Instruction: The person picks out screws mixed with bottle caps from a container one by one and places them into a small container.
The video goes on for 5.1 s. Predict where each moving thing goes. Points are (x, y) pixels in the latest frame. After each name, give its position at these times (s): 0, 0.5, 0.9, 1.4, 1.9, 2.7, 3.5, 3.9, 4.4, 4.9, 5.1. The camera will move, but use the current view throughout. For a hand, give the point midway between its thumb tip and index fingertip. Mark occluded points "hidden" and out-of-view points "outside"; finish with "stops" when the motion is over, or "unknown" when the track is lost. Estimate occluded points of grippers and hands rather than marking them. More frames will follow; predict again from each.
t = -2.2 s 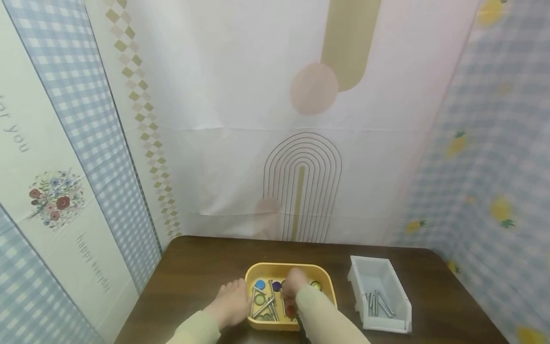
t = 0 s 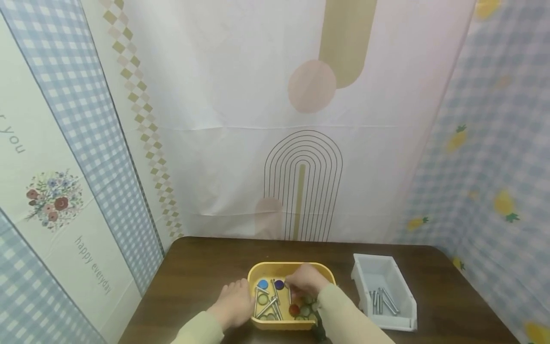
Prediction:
long silver screw: (289, 292) (297, 284) (305, 279) (325, 272) (347, 270) (373, 276) (375, 287) (374, 295) (374, 296) stops
right hand: (292, 285) (297, 280) (305, 272) (325, 266) (347, 265) (375, 271) (378, 283) (376, 288) (376, 290) (378, 283) (376, 272)

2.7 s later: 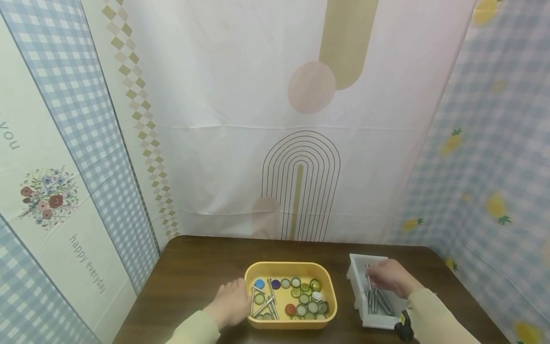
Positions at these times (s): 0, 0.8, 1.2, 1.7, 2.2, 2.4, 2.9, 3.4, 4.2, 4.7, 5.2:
long silver screw: (369, 278) (371, 289) (369, 297) (369, 298) stops
right hand: (370, 273) (373, 284) (371, 290) (371, 291) (373, 285) (371, 273) (344, 261) (307, 264) (279, 288) (280, 294) (286, 298)

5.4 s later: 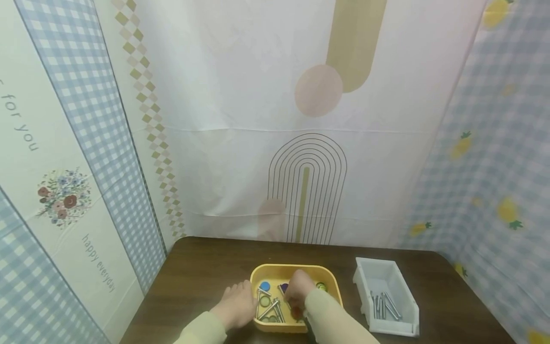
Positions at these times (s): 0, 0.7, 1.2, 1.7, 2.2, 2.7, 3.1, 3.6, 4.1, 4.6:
long silver screw: (284, 295) (284, 295) (284, 295) (283, 295) (283, 294) (295, 284) (305, 276) (340, 271) (369, 275) (377, 287)

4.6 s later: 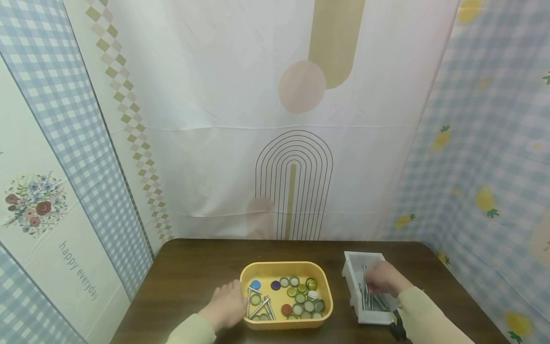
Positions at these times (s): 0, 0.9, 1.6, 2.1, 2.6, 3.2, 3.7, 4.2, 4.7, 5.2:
long silver screw: (270, 308) (270, 308) (270, 308) (270, 308) (270, 308) (270, 308) (270, 308) (270, 308) (270, 309) (279, 297)
long silver screw: (260, 306) (260, 306) (260, 306) (260, 306) (260, 306) (260, 306) (260, 306) (260, 306) (260, 306) (269, 297)
right hand: (370, 282) (370, 291) (368, 293) (369, 293) (369, 279) (329, 268) (290, 292) (285, 301) (276, 301) (284, 293)

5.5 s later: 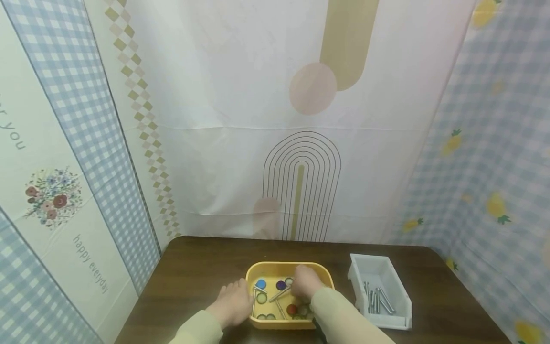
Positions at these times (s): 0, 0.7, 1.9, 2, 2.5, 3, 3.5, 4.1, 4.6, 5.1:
long silver screw: (294, 290) hidden (355, 278) (359, 279) (370, 286) (371, 289) (373, 293) (372, 297) stops

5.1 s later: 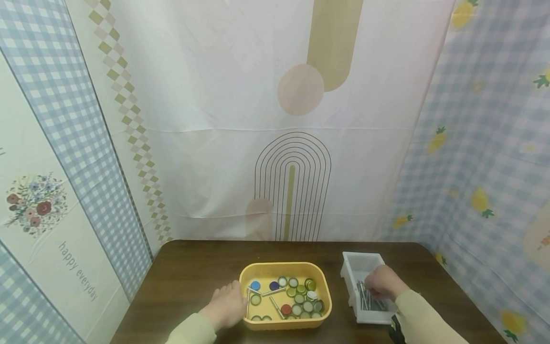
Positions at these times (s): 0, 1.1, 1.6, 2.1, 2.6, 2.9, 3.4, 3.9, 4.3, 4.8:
right hand: (373, 285) (301, 282) (287, 300) (283, 305) (278, 304) stops

